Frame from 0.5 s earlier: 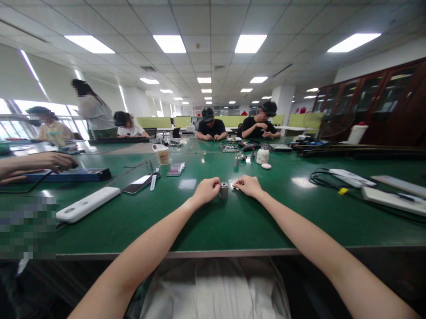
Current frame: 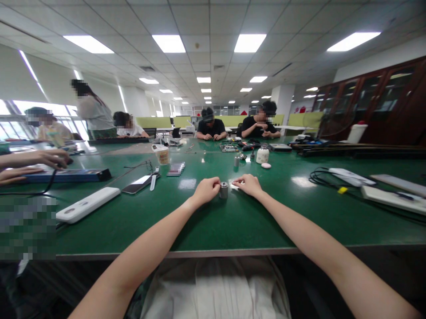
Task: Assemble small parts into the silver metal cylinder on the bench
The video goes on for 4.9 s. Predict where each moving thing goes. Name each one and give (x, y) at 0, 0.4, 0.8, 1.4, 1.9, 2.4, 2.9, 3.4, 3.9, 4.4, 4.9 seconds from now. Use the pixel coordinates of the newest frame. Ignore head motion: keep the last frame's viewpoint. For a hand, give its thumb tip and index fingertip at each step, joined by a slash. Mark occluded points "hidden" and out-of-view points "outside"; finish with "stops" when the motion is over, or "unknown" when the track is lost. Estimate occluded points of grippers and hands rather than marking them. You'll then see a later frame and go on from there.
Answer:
left hand: (218, 185)/(219, 190) (218, 185)/(220, 190) (218, 185)/(220, 189) (218, 185)/(219, 189) (218, 186)/(220, 190) (217, 186)/(219, 190) (217, 185)/(220, 189) (224, 182)/(223, 181) (212, 181)/(210, 181) (214, 179)/(212, 180) (223, 182)/(224, 182)
right hand: (233, 182)/(234, 183) (224, 180)/(222, 181) (223, 181)/(221, 181) (223, 183)/(223, 184) (234, 185)/(235, 184) (233, 181)/(233, 181) (224, 181)/(222, 181) (230, 177)/(224, 178) (229, 185)/(222, 183) (222, 196)/(222, 189) (222, 197)/(224, 189)

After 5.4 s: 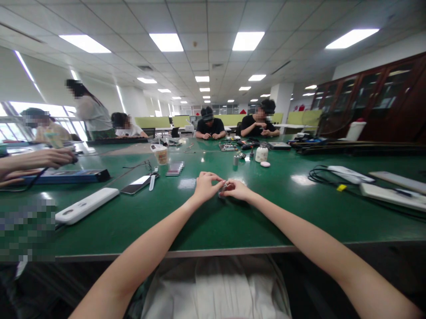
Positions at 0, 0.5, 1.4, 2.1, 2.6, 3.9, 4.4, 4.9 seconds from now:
left hand: (224, 182)/(223, 182) (224, 181)/(224, 182) (205, 184)/(205, 183) (224, 181)/(224, 178) (222, 181)/(224, 176) (208, 182)/(206, 176) (215, 176)/(212, 171) (224, 181)/(223, 174)

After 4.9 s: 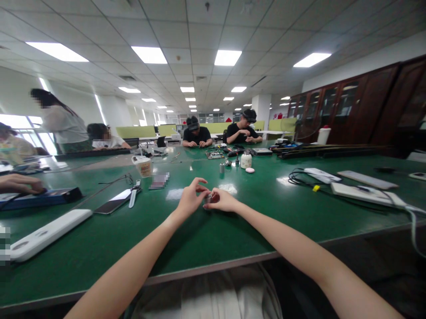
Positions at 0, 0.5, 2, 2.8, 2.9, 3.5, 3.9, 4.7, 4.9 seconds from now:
left hand: (208, 191)/(207, 184) (209, 193)/(209, 185) (207, 189)/(204, 182) (210, 193)/(208, 185) (207, 190)/(205, 182) (204, 189)/(202, 182) (208, 192)/(207, 183) (197, 188)/(195, 181) (189, 198)/(189, 192)

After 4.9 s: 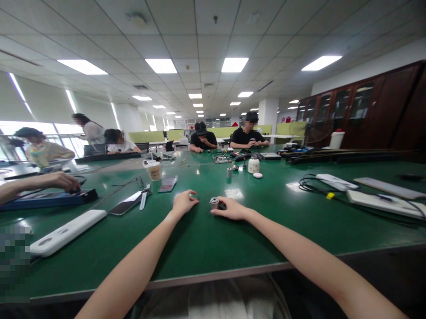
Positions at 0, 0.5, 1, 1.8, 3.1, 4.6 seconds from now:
left hand: (196, 202)/(196, 196) (216, 198)/(215, 191) (217, 213)/(214, 194) (217, 212)/(218, 202) (215, 198)/(214, 189) (216, 197)/(214, 190)
right hand: (212, 213)/(213, 208) (211, 213)/(212, 207) (217, 196)/(215, 196) (227, 201)/(226, 199) (218, 200)/(214, 196) (213, 210)/(212, 202)

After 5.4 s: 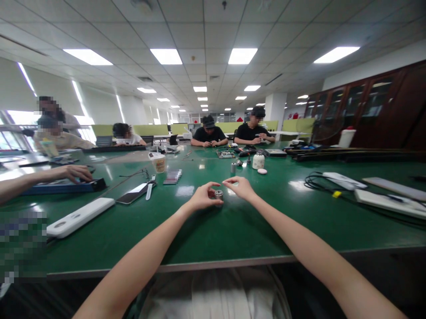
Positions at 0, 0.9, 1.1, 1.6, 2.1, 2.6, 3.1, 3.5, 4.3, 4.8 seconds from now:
left hand: (222, 203)/(220, 187) (222, 203)/(220, 189) (222, 204)/(220, 190) (222, 193)/(219, 183) (214, 183)/(209, 177) (207, 190)/(205, 184) (220, 189)/(219, 182) (222, 195)/(220, 181) (222, 202)/(220, 190) (221, 201)/(220, 192)
right hand: (223, 184)/(223, 184) (220, 190)/(218, 189) (219, 190)/(218, 191) (225, 185)/(223, 191) (216, 204)/(217, 196) (216, 204)/(217, 196) (216, 204)/(217, 198) (223, 199)/(219, 187) (227, 196)/(227, 192) (218, 188)/(215, 189)

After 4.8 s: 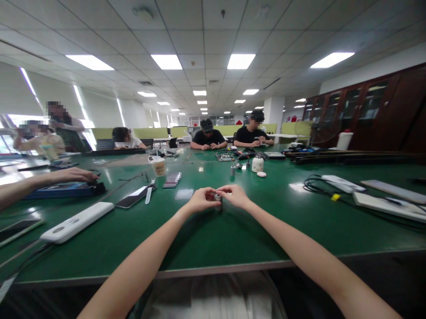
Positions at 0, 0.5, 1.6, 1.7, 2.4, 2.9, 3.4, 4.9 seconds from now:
left hand: (220, 205)/(219, 195) (221, 203)/(218, 189) (202, 199)/(200, 191) (205, 196)/(203, 189) (219, 195)/(218, 185) (221, 205)/(217, 190) stops
right hand: (217, 191)/(214, 192) (225, 180)/(223, 190) (216, 208)/(214, 200) (216, 208)/(214, 200) (216, 209)/(214, 199) (216, 194)/(216, 194) (228, 199)/(228, 195) (218, 189)/(218, 186)

